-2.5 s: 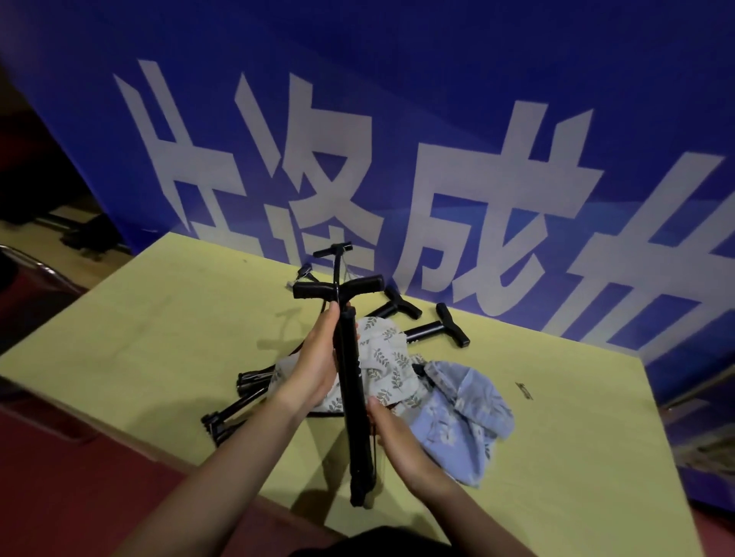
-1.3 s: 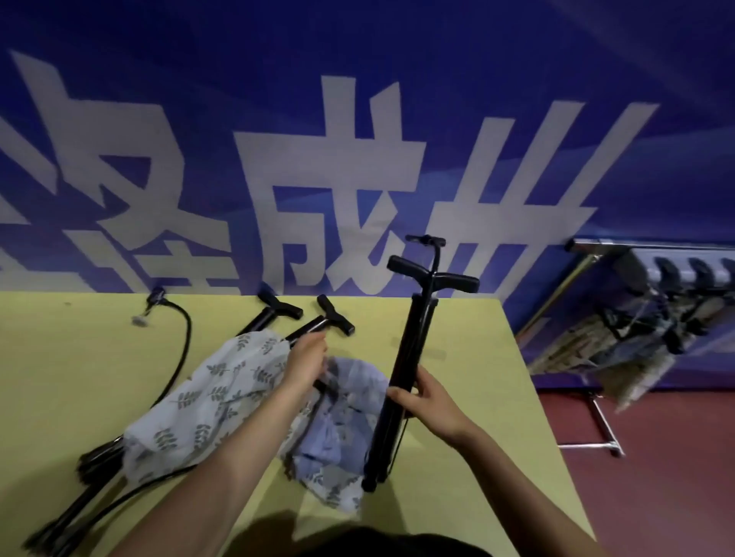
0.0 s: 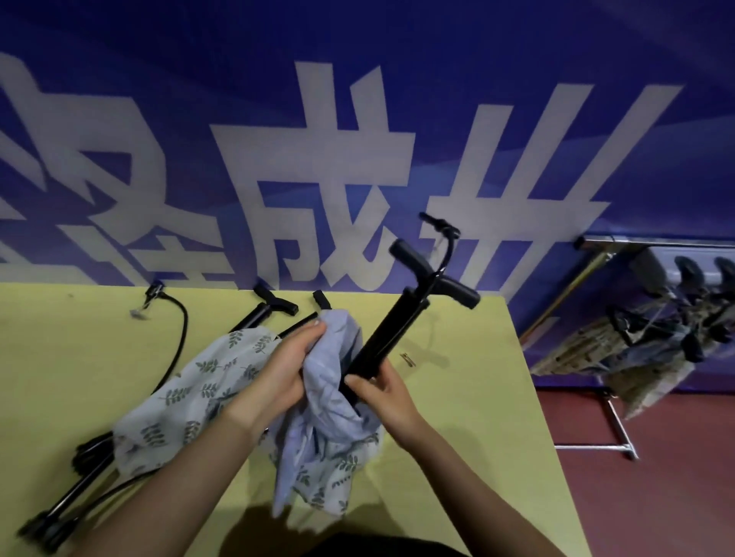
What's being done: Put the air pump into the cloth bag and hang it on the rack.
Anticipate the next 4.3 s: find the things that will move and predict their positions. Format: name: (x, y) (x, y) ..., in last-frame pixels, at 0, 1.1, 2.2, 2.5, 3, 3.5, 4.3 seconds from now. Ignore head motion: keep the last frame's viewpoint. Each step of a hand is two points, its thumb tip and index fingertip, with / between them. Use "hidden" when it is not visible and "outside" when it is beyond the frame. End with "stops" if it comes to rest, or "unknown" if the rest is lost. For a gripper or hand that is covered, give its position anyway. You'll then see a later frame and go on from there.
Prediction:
black air pump: (385, 335) (238, 351) (199, 360) (197, 358) (220, 361) (246, 353) (255, 356)
blue floral cloth bag: (322, 402) (256, 443) (233, 417) (221, 420) (210, 419) (224, 425) (238, 435)
left hand: (324, 327)/(342, 327) (205, 286)/(237, 296) (187, 308)/(209, 316) (186, 309)/(206, 318) (222, 315)/(233, 320) (249, 331)/(255, 322) (250, 392)/(243, 396)
right hand: (347, 377)/(350, 357) (251, 385)/(264, 396) (283, 365)/(262, 371) (268, 384)/(281, 397) (293, 334)/(289, 347) (263, 337)/(277, 321) (273, 346)/(278, 343)

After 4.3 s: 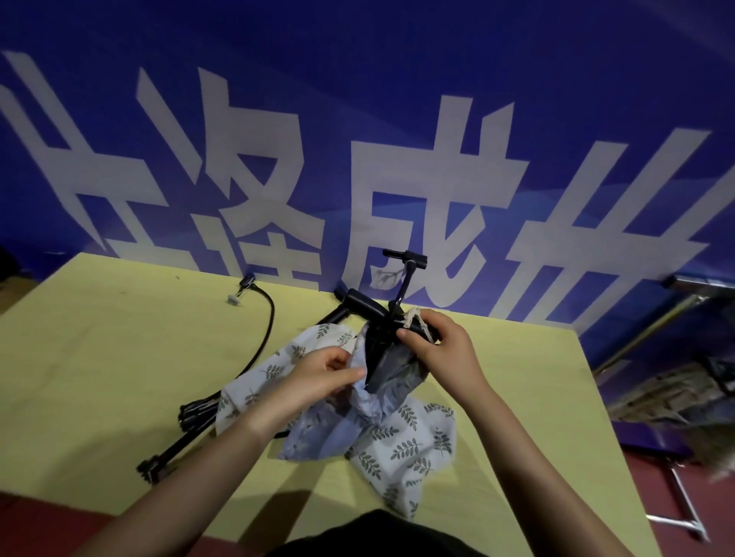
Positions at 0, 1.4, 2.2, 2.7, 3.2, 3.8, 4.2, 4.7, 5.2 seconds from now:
black air pump: (380, 335) (354, 341) (358, 348) (355, 342) (342, 356) (385, 378) (490, 404) (718, 466) outside
blue floral cloth bag: (350, 408) (315, 406) (345, 412) (349, 414) (346, 427) (409, 453) (509, 477) outside outside
left hand: (365, 370)/(355, 374) (284, 321)/(301, 302) (323, 339)/(341, 311) (331, 331)/(351, 309) (320, 338)/(346, 318) (392, 362)/(410, 325) (544, 380)/(583, 369) outside outside
right hand: (397, 329)/(401, 327) (362, 351)/(356, 346) (365, 306)/(344, 308) (371, 307)/(365, 310) (347, 344)/(340, 325) (411, 353)/(397, 358) (601, 362)/(595, 375) outside outside

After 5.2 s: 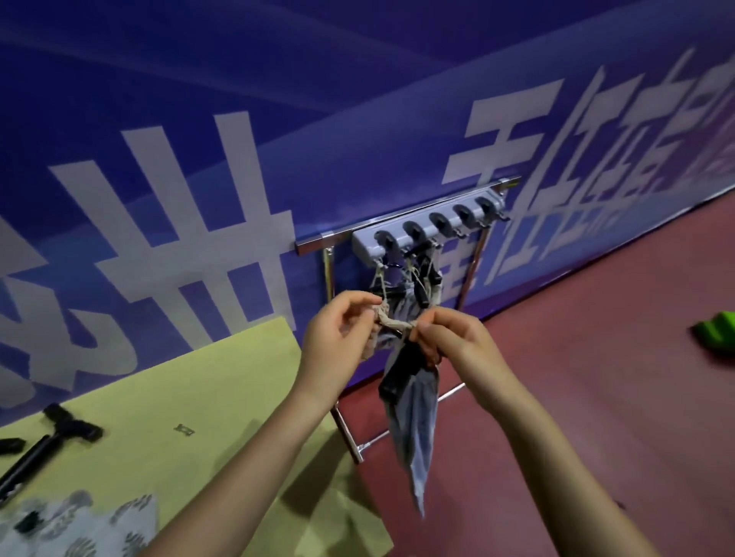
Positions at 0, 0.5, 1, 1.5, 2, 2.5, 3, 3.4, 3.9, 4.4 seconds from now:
black air pump: (402, 370) (443, 326) (470, 291) (442, 277) (436, 277) (444, 276) (444, 276) (444, 276) (444, 276) hidden
blue floral cloth bag: (416, 427) (452, 378) (488, 302) (445, 303) (443, 296) (449, 304) (449, 304) (449, 304) (449, 304) hidden
white leaf-print cloth bag: (103, 531) (103, 531) (103, 531) (103, 531) (103, 531) (103, 531) (103, 531) (103, 531) (103, 531) (70, 549)
left hand: (369, 310)/(382, 302) (458, 285)/(457, 283) (490, 246)/(486, 254) (467, 234)/(461, 237) (460, 241)/(452, 246) (437, 227)/(447, 225) (269, 359)/(283, 355) (175, 478)/(190, 474) outside outside
right hand: (416, 324)/(414, 341) (471, 271)/(468, 281) (494, 242)/(500, 244) (469, 236)/(473, 236) (459, 241)/(462, 241) (475, 246)/(473, 247) (343, 344)/(345, 353) (261, 425)/(263, 440) (183, 519)/(180, 532) (148, 540)/outside

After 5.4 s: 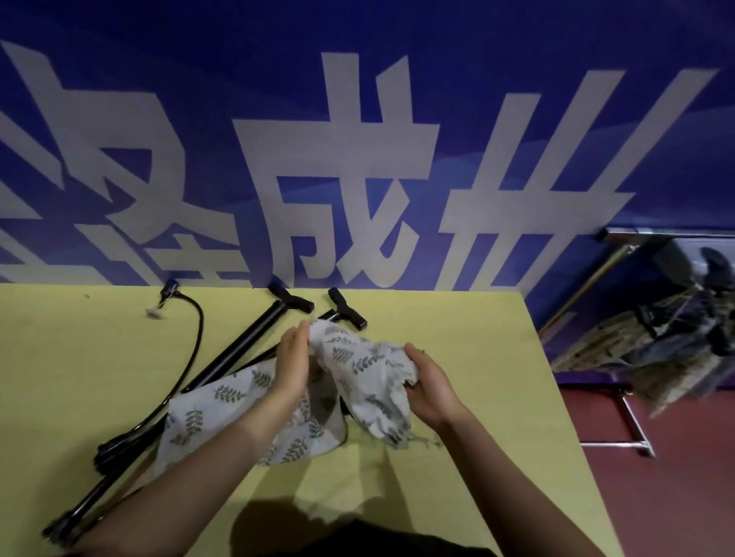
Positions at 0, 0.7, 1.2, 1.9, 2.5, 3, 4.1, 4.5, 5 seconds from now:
white leaf-print cloth bag: (367, 373) (325, 362) (305, 351) (297, 367) (299, 359) (293, 358) (329, 323) (328, 325) (305, 380)
left hand: (304, 317)/(314, 321) (318, 318)/(333, 323) (304, 312)/(320, 314) (306, 338)/(325, 337) (309, 330)/(335, 333) (273, 312)/(296, 310) (335, 327)/(354, 333) (328, 334)/(348, 339) (327, 342)/(355, 350)
right hand: (402, 348)/(379, 353) (331, 308)/(319, 309) (310, 339)/(306, 348) (326, 341)/(312, 344) (337, 343)/(329, 350) (363, 348)/(339, 354) (422, 359)/(430, 363) (425, 356)/(431, 365) (334, 382)/(328, 395)

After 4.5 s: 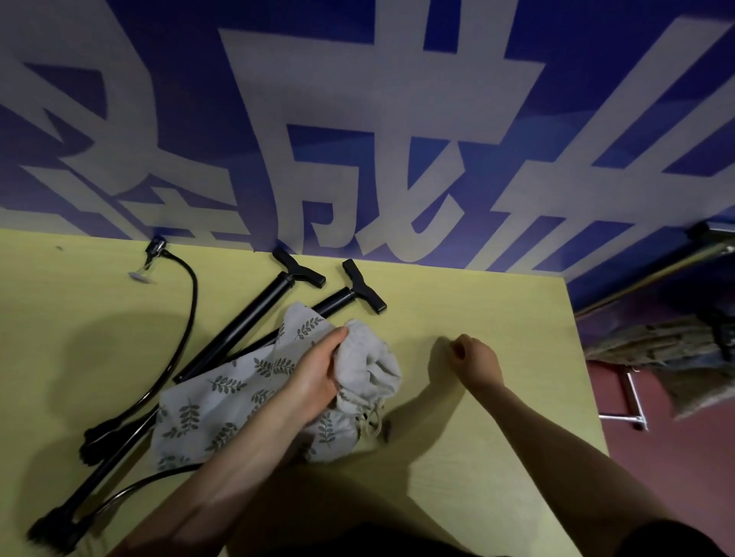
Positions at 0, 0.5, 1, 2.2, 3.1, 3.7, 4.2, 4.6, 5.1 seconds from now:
white leaf-print cloth bag: (362, 373) (358, 403) (335, 473) (429, 489) (422, 470) stops
black air pump: (215, 347) (215, 347) (215, 347) (215, 347) (208, 364) (189, 361) (178, 299) (170, 239) (174, 263)
left hand: (347, 330)/(369, 335) (352, 370)/(386, 377) (290, 466)/(334, 448) (358, 432)/(358, 430) (106, 428)/(98, 446) (98, 407)/(104, 422) outside outside outside
right hand: (451, 348)/(456, 358) (354, 402)/(347, 414) (368, 492)/(357, 462) (450, 444)/(444, 441) (219, 337)/(238, 330) (211, 318)/(213, 331) (247, 267)/(244, 285) (263, 236)/(255, 248) (209, 258)/(205, 265)

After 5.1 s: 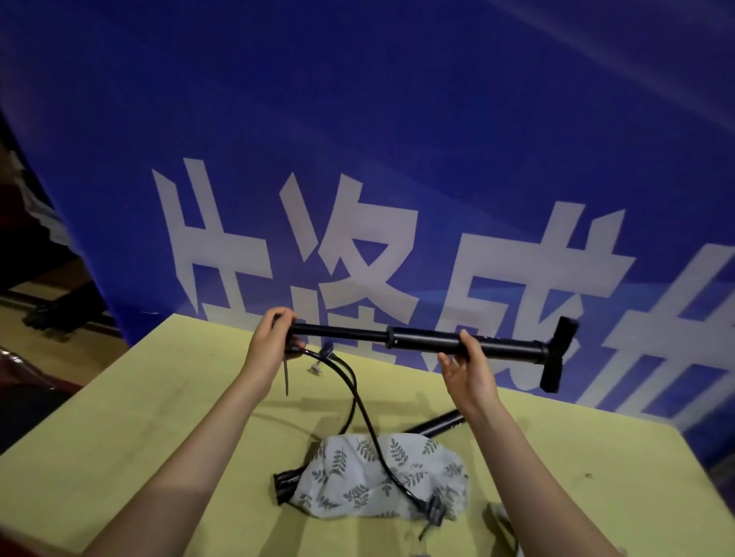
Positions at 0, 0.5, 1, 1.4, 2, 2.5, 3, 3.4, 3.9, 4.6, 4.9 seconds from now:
black air pump: (419, 340) (399, 352) (398, 366) (377, 359) (355, 383) (340, 392) (405, 430) (506, 479) (647, 540) outside outside
left hand: (289, 314)/(298, 319) (292, 345)/(302, 347) (304, 364)/(331, 383) (330, 368)/(339, 417) (326, 396)/(332, 437) (335, 431)/(335, 398) (422, 439)/(412, 451) (503, 492)/(500, 491) (654, 546)/(620, 524) outside outside/(687, 539)
right hand: (456, 334)/(454, 337) (407, 339)/(404, 346) (389, 356)/(391, 361) (396, 354)/(364, 367) (437, 447)/(425, 433) (446, 362)/(434, 368) (503, 357)/(501, 349) (608, 362)/(600, 380) outside/(730, 410) outside outside

